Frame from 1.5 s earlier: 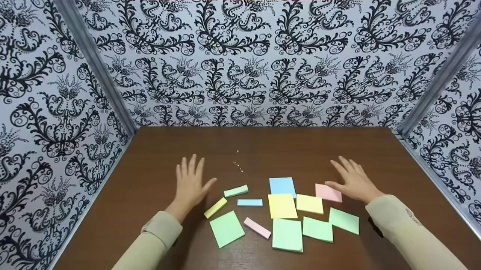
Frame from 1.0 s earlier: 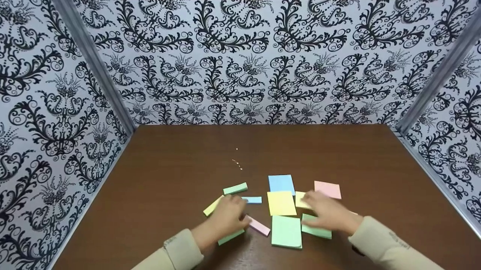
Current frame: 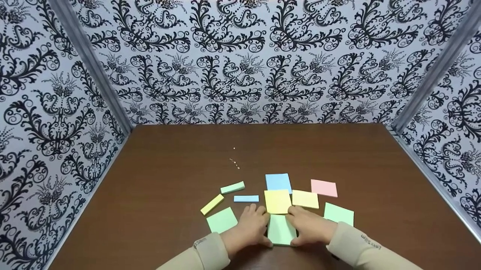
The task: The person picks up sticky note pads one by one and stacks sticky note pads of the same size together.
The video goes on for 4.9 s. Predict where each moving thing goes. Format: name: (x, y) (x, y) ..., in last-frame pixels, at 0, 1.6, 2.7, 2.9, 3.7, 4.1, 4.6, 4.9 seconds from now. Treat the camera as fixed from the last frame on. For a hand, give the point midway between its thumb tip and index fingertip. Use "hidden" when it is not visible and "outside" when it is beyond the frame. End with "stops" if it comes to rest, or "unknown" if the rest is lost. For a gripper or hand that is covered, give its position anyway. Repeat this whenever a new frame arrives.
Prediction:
right hand: (290, 236) (289, 233) (289, 235) (287, 222) (283, 202) (283, 199) (273, 204) (273, 205)

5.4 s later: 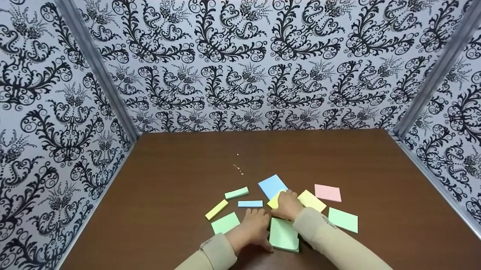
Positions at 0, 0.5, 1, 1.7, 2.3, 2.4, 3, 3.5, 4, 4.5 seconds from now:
yellow square sticky note pad: (283, 203) (284, 206) (287, 204) (286, 230) stops
right hand: (278, 208) (279, 209) (282, 205) (282, 233) stops

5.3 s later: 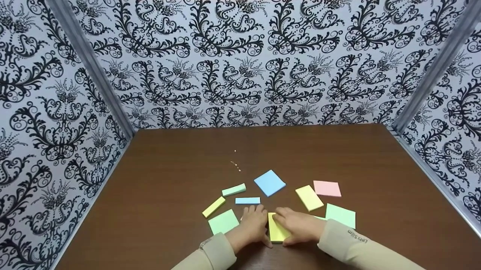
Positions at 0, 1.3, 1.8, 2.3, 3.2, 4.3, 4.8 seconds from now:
blue square sticky note pad: (270, 183) (270, 183) (270, 183) (270, 183) (270, 183) (281, 195) (281, 195)
right hand: (279, 232) (303, 206) (312, 226) (312, 201) (269, 192) (285, 201) (274, 199)

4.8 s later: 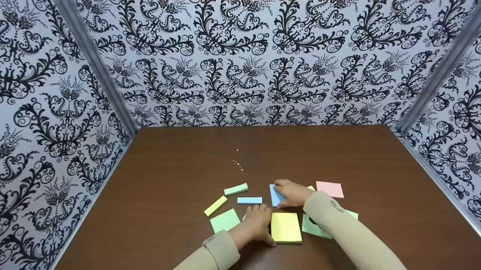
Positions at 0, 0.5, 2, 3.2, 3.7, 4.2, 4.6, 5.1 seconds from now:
blue square sticky note pad: (283, 195) (285, 197) (287, 227) stops
right hand: (276, 199) (278, 199) (278, 230) (278, 230) (276, 230) (275, 230) (276, 229) (282, 232)

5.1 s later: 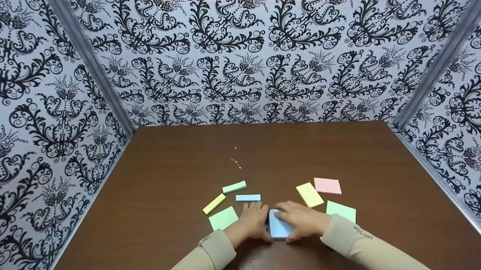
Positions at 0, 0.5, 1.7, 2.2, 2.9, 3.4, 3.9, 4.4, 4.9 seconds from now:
green square sticky note pad: (225, 222) (225, 222) (225, 222) (227, 230) (234, 235) (236, 235) (233, 236) (235, 234) (241, 237)
left hand: (272, 230) (272, 226) (227, 218) (224, 232) (234, 236) (238, 241) (222, 241) stops
right hand: (281, 229) (285, 227) (285, 227) (284, 226) (265, 227) (239, 242) (227, 241) (229, 239) (233, 242)

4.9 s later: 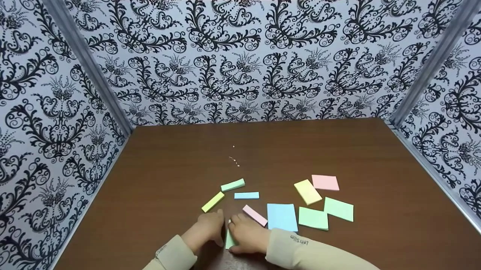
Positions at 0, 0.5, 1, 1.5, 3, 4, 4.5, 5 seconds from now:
green square sticky note pad: (240, 235) (243, 240) (242, 240) (242, 240) (272, 214) (281, 219) stops
left hand: (223, 235) (222, 234) (221, 235) (221, 234) (235, 223) (269, 221) stops
right hand: (232, 240) (235, 238) (241, 246) (237, 246) (261, 217) (272, 221) stops

